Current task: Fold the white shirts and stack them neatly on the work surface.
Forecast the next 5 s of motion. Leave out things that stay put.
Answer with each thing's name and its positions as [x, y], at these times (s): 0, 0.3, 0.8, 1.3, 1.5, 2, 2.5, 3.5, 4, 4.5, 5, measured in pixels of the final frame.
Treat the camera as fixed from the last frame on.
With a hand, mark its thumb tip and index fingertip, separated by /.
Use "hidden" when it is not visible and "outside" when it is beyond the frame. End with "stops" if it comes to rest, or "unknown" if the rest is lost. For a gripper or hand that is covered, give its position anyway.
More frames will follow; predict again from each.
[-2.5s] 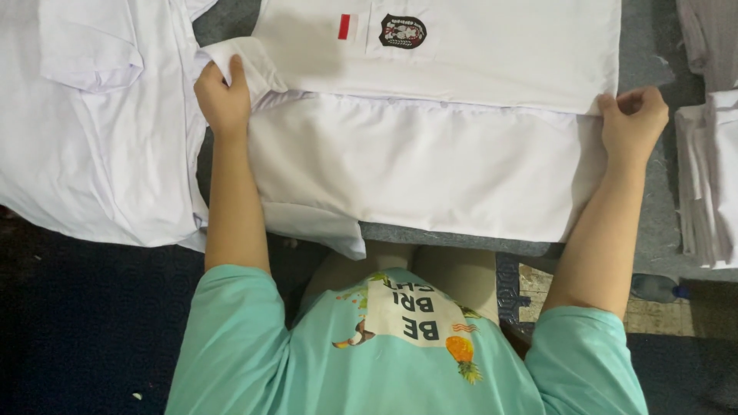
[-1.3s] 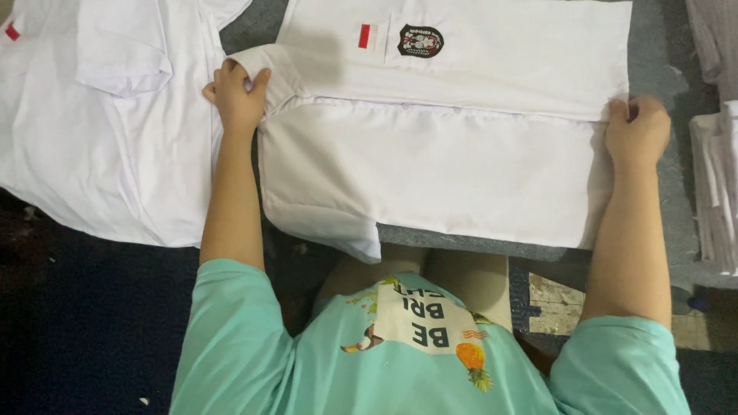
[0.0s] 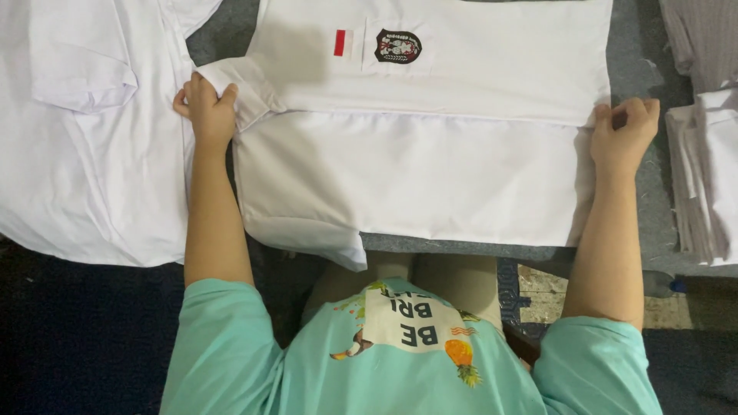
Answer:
left hand: [234, 88]/[221, 88] [235, 87]/[217, 87] [370, 24]/[344, 4] [323, 20]/[300, 2] [319, 19]/outside [421, 38]/[415, 10] [414, 45]/[403, 18] [415, 43]/[404, 15] [419, 45]/[409, 17] [420, 47]/[409, 21] [365, 25]/[351, 1]
right hand: [604, 106]/[614, 122] [598, 106]/[611, 118] [487, 41]/[501, 20] [546, 24]/[564, 9] [561, 19]/[573, 2] [448, 41]/[461, 16] [626, 53]/[649, 35] [579, 22]/outside [607, 45]/[621, 31] [531, 47]/[552, 27] [424, 20]/outside

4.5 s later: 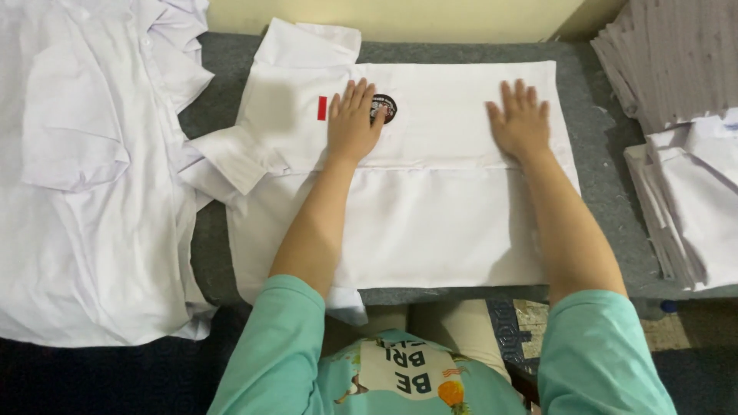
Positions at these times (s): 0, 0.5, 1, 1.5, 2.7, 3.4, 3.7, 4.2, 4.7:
left hand: [386, 110]/[373, 88] [333, 95]/[319, 75] [336, 95]/[317, 78] [318, 91]/[317, 77] [331, 97]/[312, 74] [331, 98]/[314, 76] [369, 105]/[362, 82] [377, 116]/[368, 94] [436, 91]/[425, 82]
right hand: [486, 105]/[502, 85] [387, 87]/[398, 56] [439, 58]/[453, 39] [356, 92]/[343, 74] [351, 25]/[365, 25] outside [365, 122]/[373, 102] [535, 119]/[552, 107] [456, 106]/[462, 99]

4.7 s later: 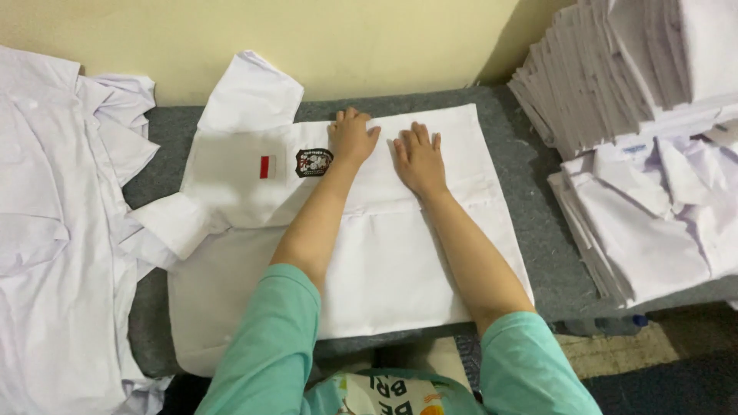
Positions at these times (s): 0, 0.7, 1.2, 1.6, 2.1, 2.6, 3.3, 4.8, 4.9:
white short-sleeved shirt with badge: [344, 216] [344, 216] [344, 216] [344, 216] [344, 216] [344, 216] [344, 216] [364, 214] [361, 218]
left hand: [378, 128]/[369, 120] [357, 100]/[357, 86] [295, 147]/[278, 131] [238, 168]/[218, 152] [324, 215]/[312, 188] [249, 225]/[232, 204] [315, 275]/[304, 249] [225, 254]/[229, 247] [216, 244]/[216, 234]
right hand: [394, 139]/[402, 133] [394, 135]/[398, 128] [392, 140]/[397, 121] [452, 135]/[466, 118] [398, 190]/[407, 168] [483, 186]/[491, 169] [390, 258]/[396, 229] [483, 233]/[518, 211] [472, 227]/[511, 197]

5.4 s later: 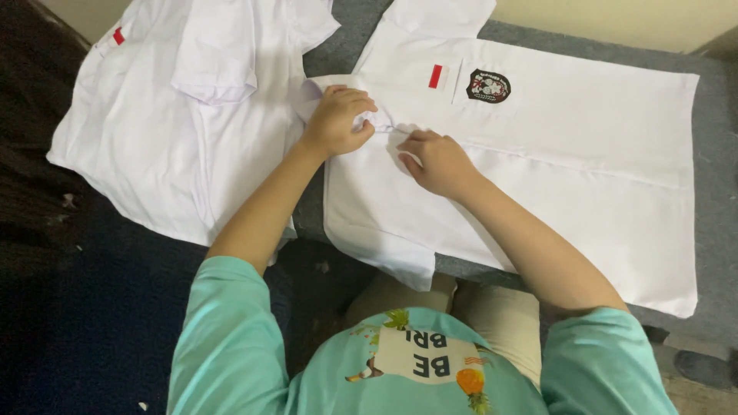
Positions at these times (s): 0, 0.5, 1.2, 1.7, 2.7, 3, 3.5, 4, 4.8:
white short-sleeved shirt with badge: [496, 151] [478, 142] [483, 140] [489, 140] [488, 134] stops
left hand: [368, 123]/[376, 114] [335, 130]/[355, 100] [356, 111]/[365, 106] [369, 104]/[372, 99] [357, 95]/[371, 90] [354, 95]/[369, 91] [370, 97]/[374, 96] [372, 97]/[376, 95] [373, 98]/[375, 101]
right hand: [403, 159]/[401, 152] [379, 119]/[378, 103] [371, 117]/[384, 121] [376, 126]/[383, 121] [375, 111]/[373, 103] [377, 117]/[374, 111] [377, 107]/[384, 115] [377, 105]/[383, 115] [383, 104]/[381, 110]

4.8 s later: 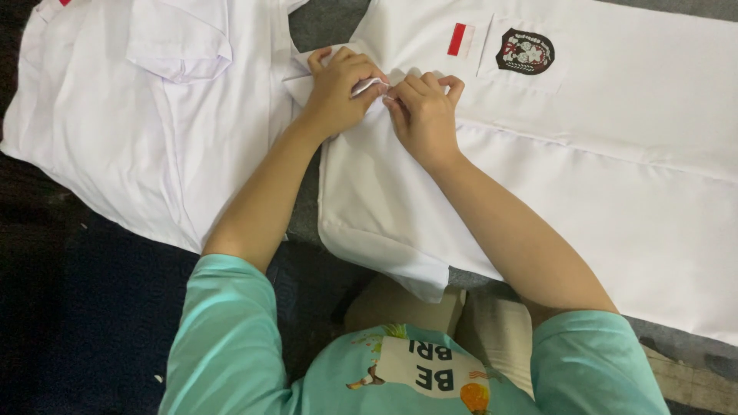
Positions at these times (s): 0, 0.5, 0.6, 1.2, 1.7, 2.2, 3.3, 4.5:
white short-sleeved shirt with badge: [521, 134] [521, 136] [521, 137] [529, 140] [533, 142] [532, 142] [533, 141] [539, 144]
right hand: [394, 95]/[391, 104] [387, 95]/[394, 105] [387, 96]/[395, 107] [390, 97]/[394, 92] [399, 96]/[394, 98] [387, 97]/[392, 100] [387, 98]/[389, 100] [398, 87]/[392, 87]

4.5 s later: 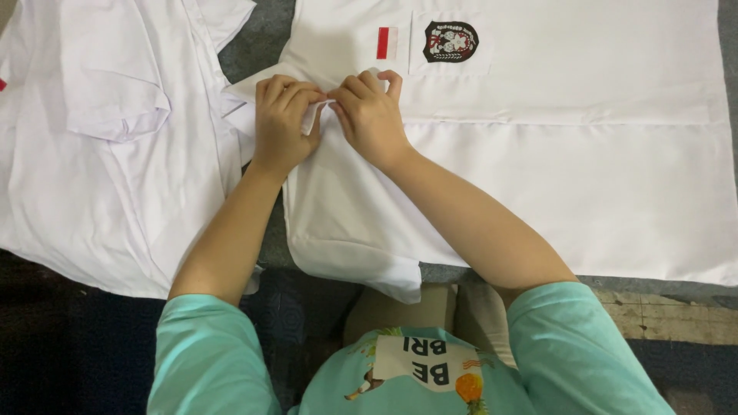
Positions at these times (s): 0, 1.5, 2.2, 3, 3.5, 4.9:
left hand: [324, 100]/[321, 101] [326, 97]/[321, 104] [312, 117]/[336, 101] [261, 76]/[220, 73] [258, 80]/[240, 90] [329, 102]/[324, 65]
right hand: [337, 99]/[332, 100] [341, 96]/[337, 104] [346, 101]/[338, 101] [364, 94]/[350, 87] [376, 78]/[381, 43] [416, 109]/[401, 100]

